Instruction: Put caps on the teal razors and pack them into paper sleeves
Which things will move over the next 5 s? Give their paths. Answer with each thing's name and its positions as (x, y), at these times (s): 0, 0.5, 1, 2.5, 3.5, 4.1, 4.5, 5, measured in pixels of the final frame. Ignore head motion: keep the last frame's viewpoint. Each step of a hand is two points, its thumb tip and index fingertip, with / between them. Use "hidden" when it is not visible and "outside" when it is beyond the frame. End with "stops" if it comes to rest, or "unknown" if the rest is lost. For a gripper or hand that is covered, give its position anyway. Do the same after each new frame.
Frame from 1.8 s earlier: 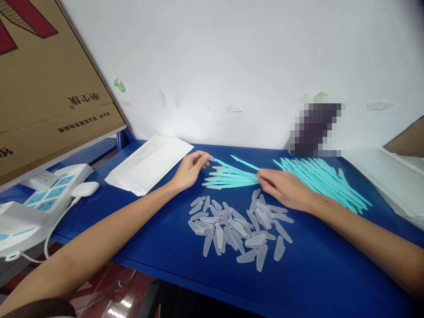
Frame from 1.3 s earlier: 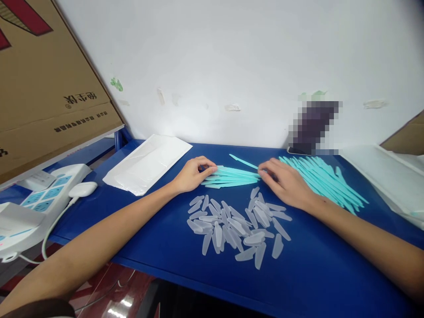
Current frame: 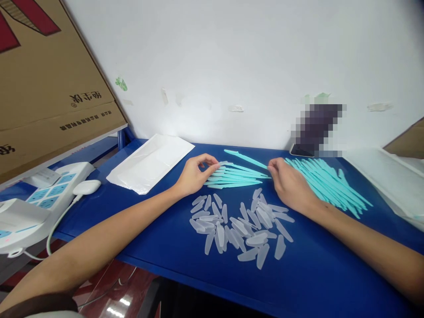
bunch of capped teal razors: (235, 177) (235, 177) (235, 177) (223, 174) (258, 139) (258, 140) (237, 149) (217, 164)
white paper sleeve: (153, 163) (153, 163) (153, 163) (150, 160) (161, 134) (168, 134) (174, 142) (181, 144)
left hand: (220, 165)/(219, 167) (216, 163)/(212, 156) (216, 163)/(213, 157) (177, 158)/(170, 141) (163, 121)/(164, 119) (160, 123)/(170, 128) (164, 132)/(175, 133) (177, 132)/(184, 135)
right hand: (270, 168)/(270, 173) (267, 169)/(270, 175) (266, 171)/(268, 176) (233, 183)/(237, 178) (245, 142)/(250, 153) (244, 146)/(252, 152) (231, 158)/(235, 161) (226, 171)/(225, 161)

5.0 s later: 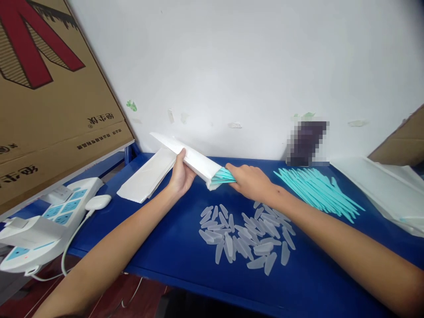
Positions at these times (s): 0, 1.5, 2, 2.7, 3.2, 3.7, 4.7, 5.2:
white paper sleeve: (190, 159) (215, 151) (288, 169) (422, 200) (375, 187) stops
bunch of uncapped teal razors: hidden hidden hidden hidden (294, 180) (282, 177) (235, 177) (233, 178)
left hand: (186, 148)/(191, 150) (193, 153)/(220, 168) (198, 156)/(206, 172) (203, 159)/(209, 171) (211, 163)/(216, 175) (212, 165)/(217, 177) (219, 186)/(224, 178) (220, 187)/(226, 183)

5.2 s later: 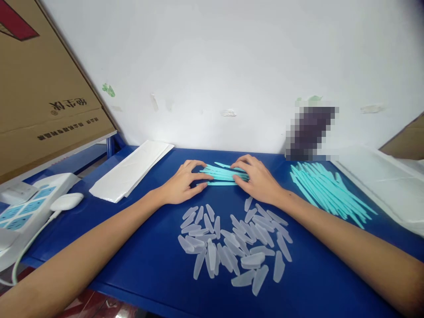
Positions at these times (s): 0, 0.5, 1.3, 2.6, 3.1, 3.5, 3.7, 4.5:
left hand: (207, 185)/(215, 180) (207, 186)/(216, 182) (207, 187)/(212, 175) (207, 192)/(213, 178) (207, 192)/(213, 178) (208, 192)/(213, 179) (208, 187)/(213, 169) (209, 186)/(210, 169)
right hand: (235, 175)/(230, 169) (235, 172)/(229, 168) (232, 181)/(225, 180) (232, 180)/(226, 179) (231, 179)/(227, 178) (231, 180)/(226, 177) (231, 181)/(226, 177) (231, 178)/(226, 173)

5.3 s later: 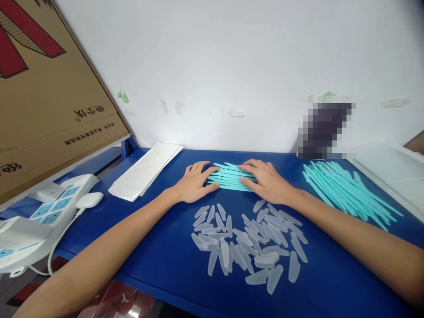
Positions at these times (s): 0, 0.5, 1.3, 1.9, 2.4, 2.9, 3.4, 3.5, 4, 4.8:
teal razor: (237, 167) (266, 160) hidden hidden hidden hidden hidden hidden hidden hidden
teal razor: hidden hidden (230, 188) (232, 187) (234, 189) (234, 187) (235, 166) (237, 165) (239, 163) (238, 169)
clear plastic cap: hidden hidden hidden hidden (222, 207) (222, 208) (220, 206) (218, 203) (206, 165) (215, 168)
left hand: (220, 185)/(220, 170) (219, 184)/(220, 167) (213, 182)/(215, 181) (217, 187)/(221, 180) (224, 205)/(226, 204) (226, 210)/(226, 208) (224, 211)/(226, 210) (224, 209)/(225, 208) (210, 165)/(208, 164) (212, 170)/(213, 169)
right hand: (241, 177)/(236, 168) (262, 168)/(265, 165) (248, 181)/(250, 186) (250, 187)/(250, 186) (250, 191)/(247, 192) (248, 188)/(250, 193) (258, 174)/(259, 181) (260, 172)/(261, 178) (264, 170)/(265, 175) (266, 168)/(266, 173)

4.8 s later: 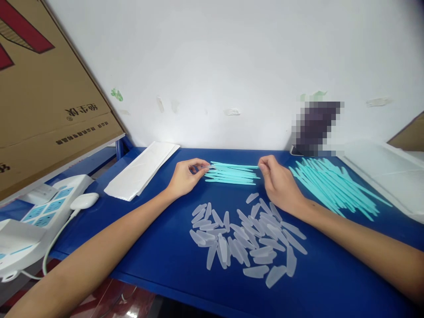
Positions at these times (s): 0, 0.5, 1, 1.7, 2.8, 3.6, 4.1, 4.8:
teal razor: (235, 166) (231, 180) (234, 191) stops
clear plastic cap: (212, 166) (210, 179) (213, 188) stops
teal razor: hidden hidden hidden (230, 181) (232, 166) (233, 164) (233, 165) (233, 181)
clear plastic cap: hidden hidden hidden (229, 220) (226, 186) (202, 159) (209, 162) (218, 174)
left hand: (209, 168)/(210, 167) (211, 172)/(213, 171) (215, 184)/(217, 184) (230, 226)/(234, 221) (230, 190)/(236, 187) (208, 161)/(205, 153) (210, 161)/(208, 159) (214, 171)/(216, 171)
right hand: (262, 165)/(261, 170) (256, 171)/(255, 176) (253, 170)/(259, 177) (244, 181)/(246, 184) (251, 169)/(258, 174) (252, 168)/(257, 172) (253, 167)/(256, 171) (251, 173)/(253, 180)

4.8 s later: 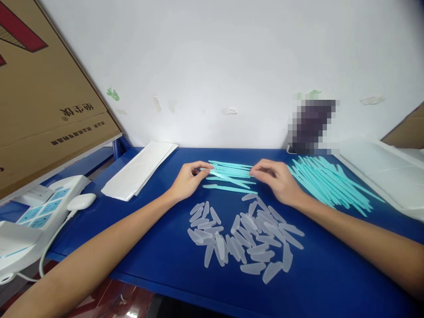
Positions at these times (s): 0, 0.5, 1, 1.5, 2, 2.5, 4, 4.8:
clear plastic cap: (215, 173) (202, 184) (202, 184) (202, 184) (202, 184) (202, 184) hidden hidden
teal razor: hidden (228, 179) (228, 181) (230, 167) (238, 153) (235, 157) (235, 184) (235, 184)
clear plastic cap: hidden hidden (238, 222) (235, 219) (235, 220) (211, 162) hidden hidden
teal razor: hidden hidden hidden hidden hidden hidden (228, 174) (233, 157)
clear plastic cap: hidden hidden hidden hidden hidden (221, 214) (221, 213) (224, 204)
left hand: (212, 170)/(214, 170) (212, 171)/(215, 174) (236, 230)/(246, 226) (231, 222)/(238, 219) (235, 226)/(236, 223) (211, 165)/(207, 164) (227, 219)/(226, 212) (228, 207)/(222, 207)
right hand: (248, 172)/(250, 179) (248, 180)/(246, 183) (243, 180)/(245, 184) (248, 170)/(249, 176) (257, 164)/(257, 169) (257, 163)/(258, 170) (247, 175)/(247, 177) (258, 161)/(259, 167)

